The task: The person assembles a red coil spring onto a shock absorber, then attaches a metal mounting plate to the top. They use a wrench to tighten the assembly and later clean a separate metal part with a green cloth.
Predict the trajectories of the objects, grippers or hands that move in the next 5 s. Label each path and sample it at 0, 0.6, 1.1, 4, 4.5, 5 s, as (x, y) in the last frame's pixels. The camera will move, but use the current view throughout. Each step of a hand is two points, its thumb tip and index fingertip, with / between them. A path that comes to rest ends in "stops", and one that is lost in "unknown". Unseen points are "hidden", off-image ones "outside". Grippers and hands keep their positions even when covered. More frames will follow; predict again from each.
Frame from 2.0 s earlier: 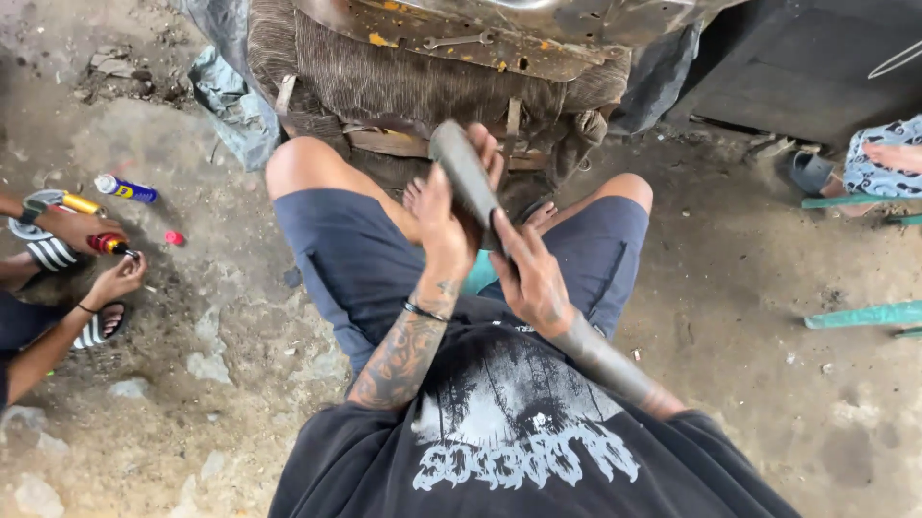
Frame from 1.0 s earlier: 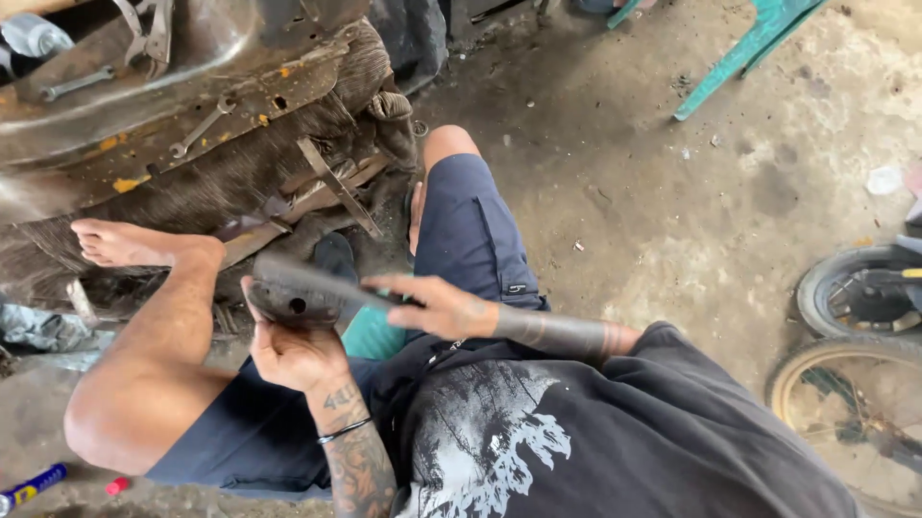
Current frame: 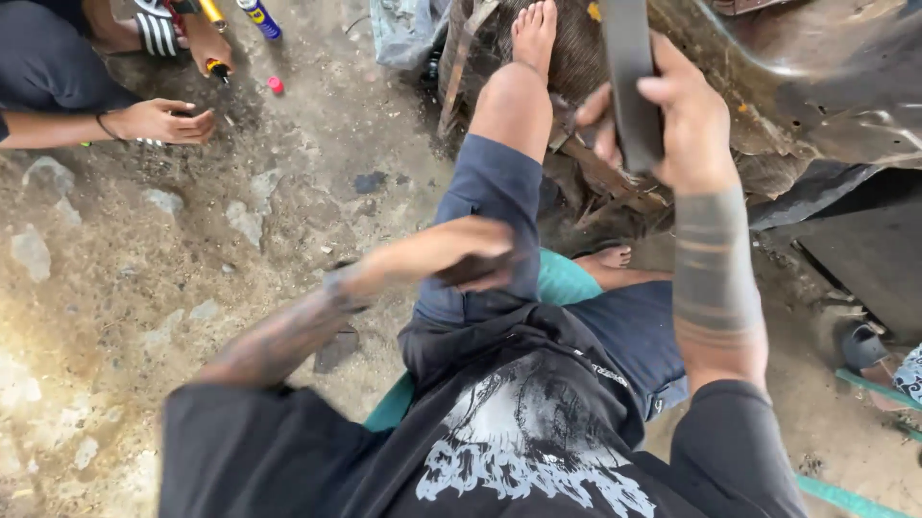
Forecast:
rusty metal mounting plate with holes: (475, 269) (231, 383) (228, 371) (536, 172) (547, 175) (546, 175)
gray brush with teal bristles: (628, 58) (292, 104) (247, 127) (894, 80) stops
left hand: (431, 267)/(420, 291) (215, 384)/(216, 366) (205, 378)/(214, 350) (529, 151)/(557, 148) (544, 151)/(566, 156) (544, 149)/(565, 153)
right hand: (632, 94)/(598, 48) (313, 115)/(296, 108) (277, 151)/(268, 133) unknown

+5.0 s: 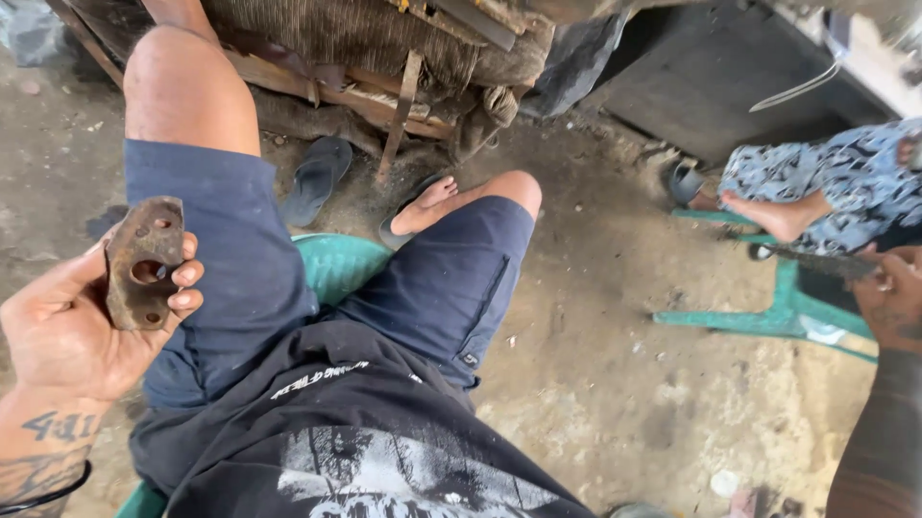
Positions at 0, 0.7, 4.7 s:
rusty metal mounting plate with holes: (145, 263) outside (104, 216)
dark wire brush: (836, 265) (512, 44) hidden
left hand: (104, 239)/(174, 214) outside (52, 189)/(120, 175)
right hand: (868, 248)/(873, 277) (524, 69)/(554, 65) (758, 315)/(754, 303)

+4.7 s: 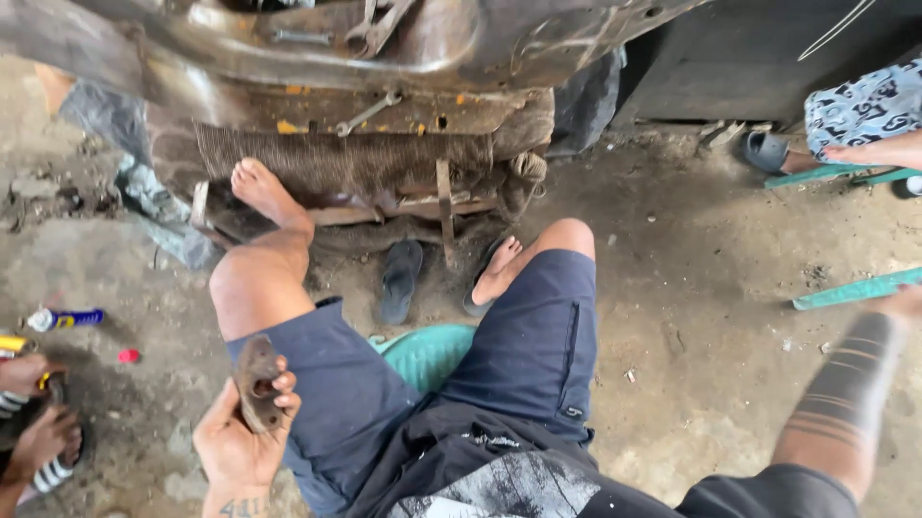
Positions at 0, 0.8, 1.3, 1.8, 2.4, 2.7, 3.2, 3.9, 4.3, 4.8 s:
rusty metal mounting plate with holes: (259, 384) (285, 375) (347, 318) (424, 352) (416, 369) (419, 359) (423, 344) (435, 347) (426, 349) (415, 352)
green cloth bag with white lettering: hidden hidden (744, 238) (541, 434) (493, 493) (493, 468) (483, 453) (494, 455) (503, 444) (510, 456)
left hand: (226, 377)/(263, 350) (257, 366)/(292, 342) (322, 302)/(351, 282) (415, 339)/(428, 322) (397, 389)/(429, 354) (391, 371)/(432, 362) (373, 358)/(431, 352) (381, 361)/(440, 350) (368, 362)/(421, 357) (435, 365)/(419, 342)

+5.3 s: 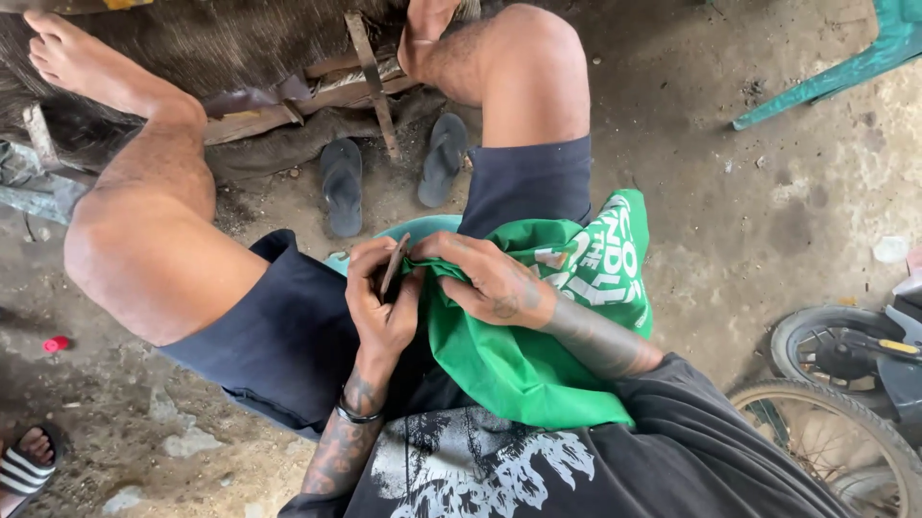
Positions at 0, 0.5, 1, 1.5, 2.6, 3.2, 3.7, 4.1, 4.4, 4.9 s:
rusty metal mounting plate with holes: (393, 268) (401, 256) (411, 282) (390, 263) (421, 267) (426, 258) (427, 257) (429, 260) stops
green cloth bag with white lettering: (530, 331) (539, 326) (522, 335) (533, 333) (526, 326) (521, 328) (526, 327) (534, 318) (540, 323) (550, 321)
left hand: (421, 266)/(393, 252) (420, 263)/(399, 241) (425, 281)/(417, 266) (406, 262)/(393, 242) (421, 281)/(416, 264) (417, 271)/(423, 248) (420, 272)/(425, 251) (418, 272)/(426, 254) (415, 278)/(421, 261) (413, 274)/(420, 260)
right hand: (433, 277)/(415, 250) (434, 264)/(423, 256) (445, 274)/(435, 267) (433, 259)/(431, 253) (429, 256)/(430, 254) (427, 271)/(422, 263) (429, 268)/(428, 260) (430, 263)/(425, 253) (431, 254)/(426, 245) (433, 254)/(432, 248)

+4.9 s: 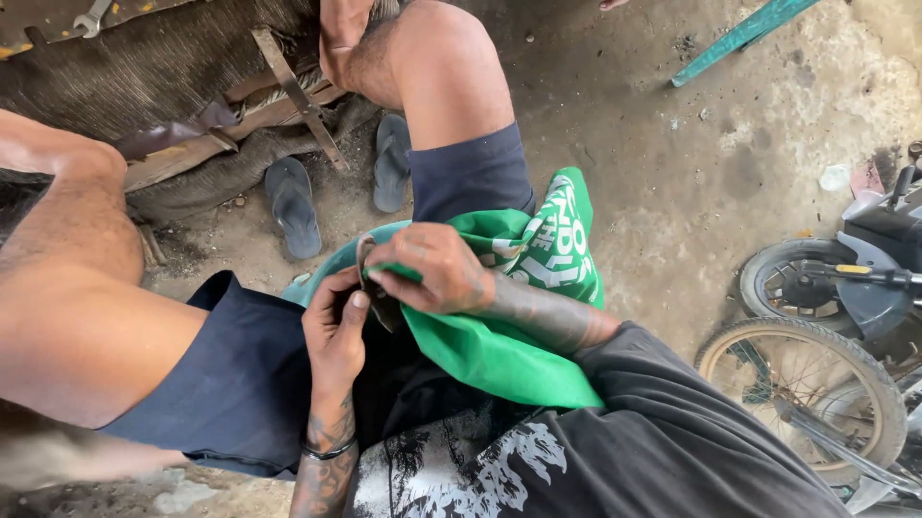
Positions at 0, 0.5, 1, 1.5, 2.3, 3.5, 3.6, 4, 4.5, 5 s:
rusty metal mounting plate with holes: (375, 281) (371, 279) (372, 280) (380, 285) (281, 319) (379, 312) (363, 328) (347, 282) (362, 282) (365, 298)
green cloth bag with white lettering: (504, 317) (502, 317) (505, 317) (507, 313) (564, 306) (551, 310) (546, 307) (513, 318) (499, 322) (497, 332)
left hand: (362, 292)/(367, 275) (361, 292)/(364, 277) (364, 291)/(365, 274) (369, 293)/(368, 274) (295, 325)/(290, 295) (381, 308)/(392, 275) (351, 308)/(384, 281) (332, 303)/(336, 252) (360, 300)/(344, 267) (360, 309)/(343, 285)
right hand: (372, 271)/(372, 263) (372, 275)/(369, 264) (375, 279)/(368, 269) (375, 266)/(369, 259) (457, 290)/(453, 280) (445, 298)/(436, 289) (440, 307)/(429, 297) (388, 312)/(374, 294) (367, 272)/(359, 258) (362, 281)/(357, 272)

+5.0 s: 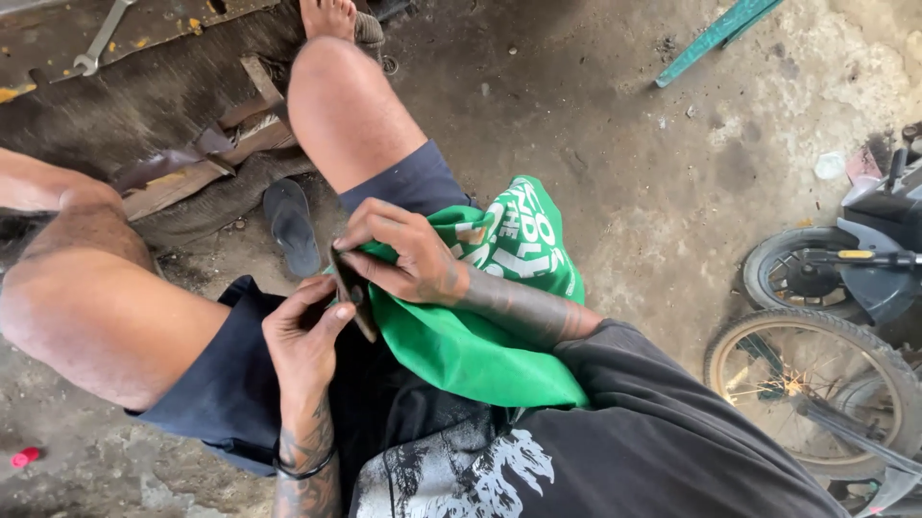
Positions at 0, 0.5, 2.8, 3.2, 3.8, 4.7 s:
rusty metal mounting plate with holes: (353, 292) (357, 295) hidden hidden (172, 344) (234, 330)
green cloth bag with white lettering: (475, 309) (470, 305) (533, 263) (533, 263) (533, 263) (510, 278)
left hand: (348, 303)/(331, 280) (364, 312)/(345, 288) unknown
right hand: (341, 267)/(336, 259) (350, 267)/(348, 255) (409, 278)/(374, 251) (394, 269)/(370, 233) (385, 266)/(362, 219) (358, 256)/(351, 236)

